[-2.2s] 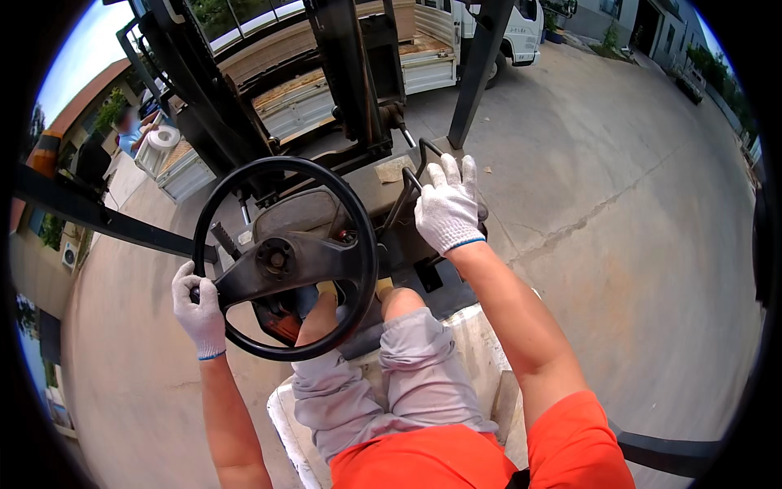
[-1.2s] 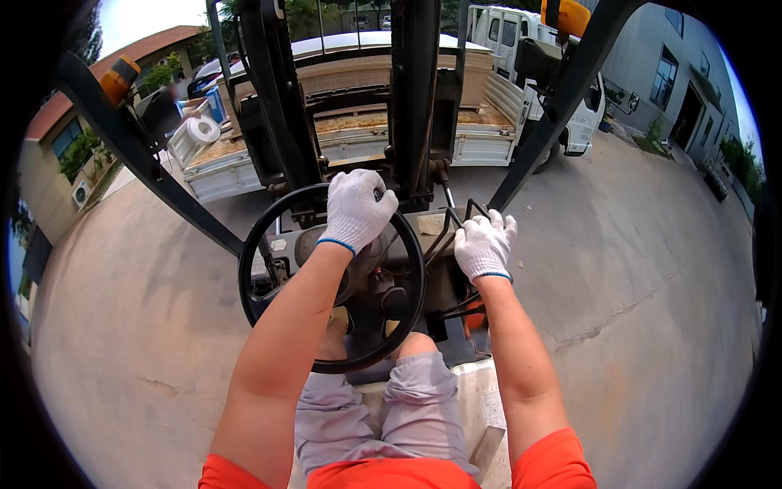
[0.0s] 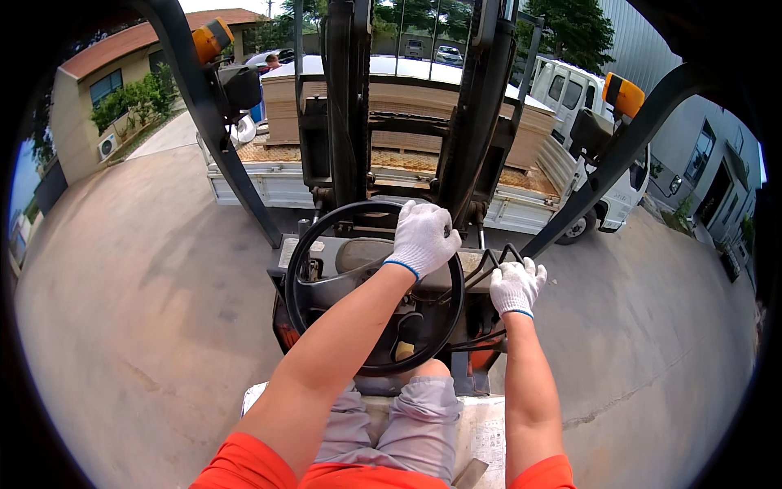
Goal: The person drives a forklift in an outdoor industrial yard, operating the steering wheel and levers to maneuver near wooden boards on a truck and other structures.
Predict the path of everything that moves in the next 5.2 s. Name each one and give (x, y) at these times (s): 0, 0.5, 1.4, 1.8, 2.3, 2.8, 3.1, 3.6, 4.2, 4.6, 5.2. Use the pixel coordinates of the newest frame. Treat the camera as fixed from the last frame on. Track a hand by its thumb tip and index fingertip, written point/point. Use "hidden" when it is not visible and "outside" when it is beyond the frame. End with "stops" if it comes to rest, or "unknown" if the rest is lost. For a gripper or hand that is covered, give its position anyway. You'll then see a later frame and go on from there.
black steering wheel: (374, 287) (371, 282) (362, 266) (360, 263) (363, 259) stops
short black hydraulic lever: (485, 258) (484, 256) (474, 247) (471, 245) (467, 241) (463, 237) (464, 237) (463, 235) (465, 252) stops
long black hydraulic lever: (510, 251) (508, 248) (498, 243) (495, 239) (492, 232) (491, 216) (492, 214) (490, 217) (492, 237) stops
left hand: (454, 233)/(444, 232) (356, 198)/(348, 203) (429, 318)/(421, 313) (402, 190)/(392, 193) (335, 189)/(327, 195) stops
right hand: (498, 270)/(504, 270) (494, 266)/(501, 267) (481, 256)/(487, 260) (478, 253)/(484, 258) (461, 247)/(479, 249) (459, 225)/(480, 228) (459, 225)/(480, 228) (458, 230)/(476, 233) (460, 278)/(482, 268) stops

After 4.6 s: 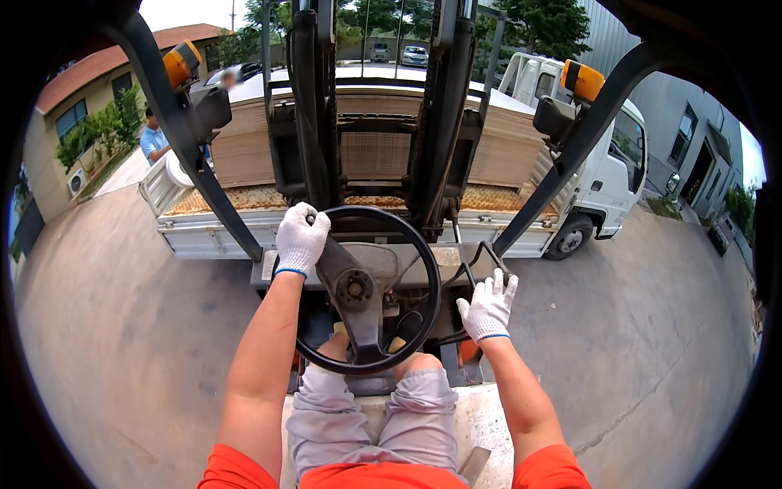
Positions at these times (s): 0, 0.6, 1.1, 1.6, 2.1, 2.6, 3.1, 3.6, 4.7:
black steering wheel: (359, 289) (358, 289) (358, 289) (359, 288) (359, 288) (359, 288) (360, 287) (344, 288) (341, 289)
short black hydraulic lever: (464, 270) (464, 270) (461, 260) (461, 254) stops
long black hydraulic lever: (486, 251) (484, 250) (483, 250) (484, 275) (483, 272) (483, 270) (485, 268) (485, 253) (485, 253)
black gear shift lever: hidden hidden hidden (448, 341) (448, 341) (448, 341) (448, 341) (446, 361) (451, 380)
left hand: (321, 213)/(311, 219) (321, 216)/(312, 222) (321, 218)/(311, 223) (320, 219)/(311, 224) (322, 219)/(313, 223) (322, 219)/(314, 223) (325, 218)/(317, 223) (302, 219)/(295, 224) (269, 278)/(268, 274)
right hand: (461, 302)/(484, 286) (459, 302)/(482, 285) (457, 287)/(480, 272) (454, 315)/(492, 284) (453, 312)/(490, 283) (453, 312)/(490, 283) (454, 317)/(481, 287) (458, 373)/(462, 372) (460, 395)/(464, 397)

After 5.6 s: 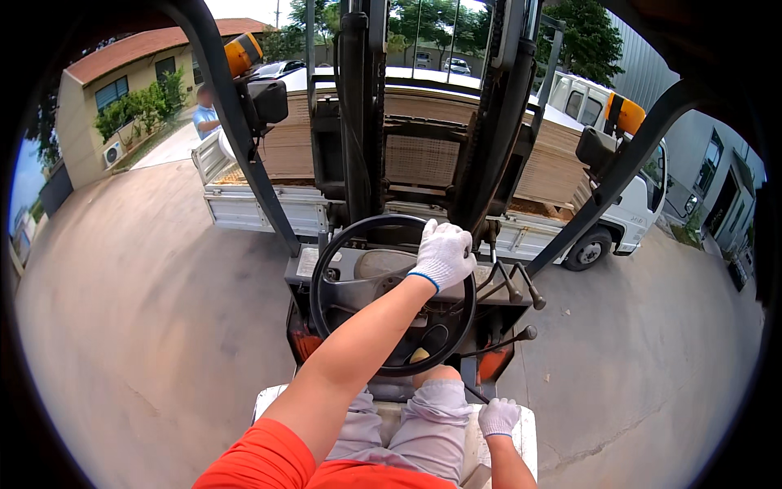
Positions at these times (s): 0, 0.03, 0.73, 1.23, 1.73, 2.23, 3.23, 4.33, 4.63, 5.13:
black steering wheel: (392, 295) (391, 295) (392, 296) (390, 298) (390, 296) (390, 294) (390, 294) (393, 295) (392, 291) (393, 263)
short black hydraulic lever: (501, 270) (501, 270) (501, 270) (501, 270) (501, 270) (501, 270) (501, 270) (494, 252) (497, 241) (509, 214)
left hand: (470, 259)/(464, 254) (468, 257)/(462, 252) (462, 247)/(457, 243) (461, 245)/(454, 242) (458, 246)/(451, 243) (454, 241)/(447, 239) (378, 218)/(370, 218) (366, 223)/(358, 225) (363, 217)/(354, 219) (361, 180)/(351, 184)
right hand: (486, 408)/(492, 410) (486, 407)/(492, 410) (489, 409)/(495, 412) (490, 410)/(497, 413) (485, 409)/(494, 412) (484, 409)/(492, 411) (483, 407)/(491, 409) (506, 267)/(516, 246) (507, 251)/(517, 230) (519, 227)/(528, 205)

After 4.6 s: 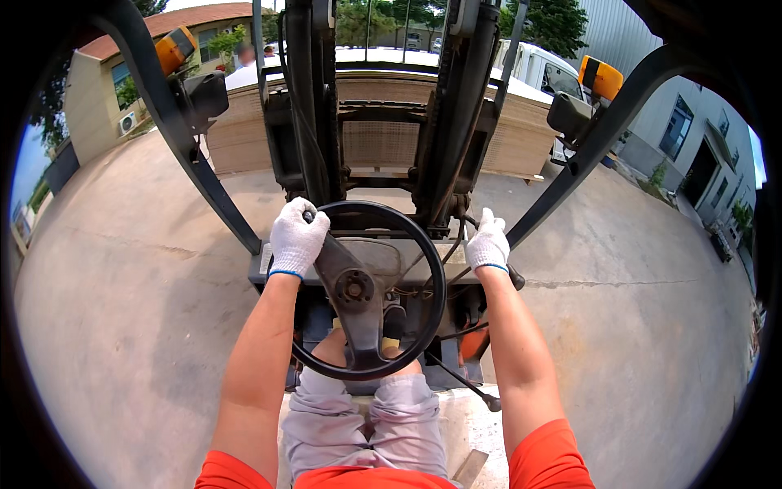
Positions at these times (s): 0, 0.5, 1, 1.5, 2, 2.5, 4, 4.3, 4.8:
black steering wheel: (358, 290) (354, 263) (351, 219) (347, 150) (354, 53) outside outside outside outside
short black hydraulic lever: (466, 225) (478, 194) (495, 152) (513, 97) (528, 47) (541, 1) (571, 3) stops
black gear shift lever: (466, 384) (466, 384) (466, 384) (466, 384) (466, 384) (466, 384) (619, 291) (610, 237) (592, 268)
left hand: (320, 215)/(311, 218) (312, 178)/(302, 182) (303, 124)/(292, 132) (295, 56)/(281, 68) outside outside outside outside outside
right hand: (477, 234)/(486, 211) (489, 209)/(497, 185) (507, 177)/(509, 154) (526, 133)/(525, 112) (547, 85)/(542, 68) (566, 45)/(559, 33) (668, 294)/(660, 307) (635, 202)/(637, 230) (631, 248)/(637, 261)

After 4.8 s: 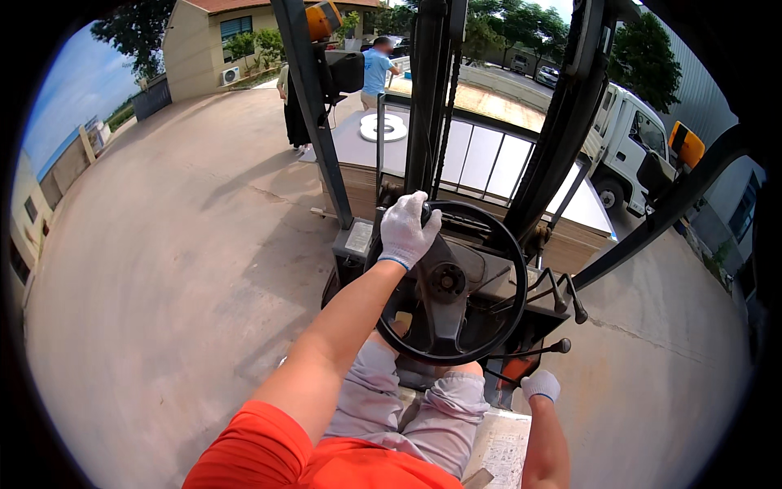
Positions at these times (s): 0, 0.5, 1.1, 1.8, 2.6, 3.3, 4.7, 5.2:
left hand: (437, 213)/(424, 194) (434, 215)/(421, 195) (437, 213)/(423, 196) (435, 211)/(419, 206) (437, 210)/(415, 210) (442, 209)/(419, 201) (433, 209)/(413, 206) (431, 209)/(411, 206)

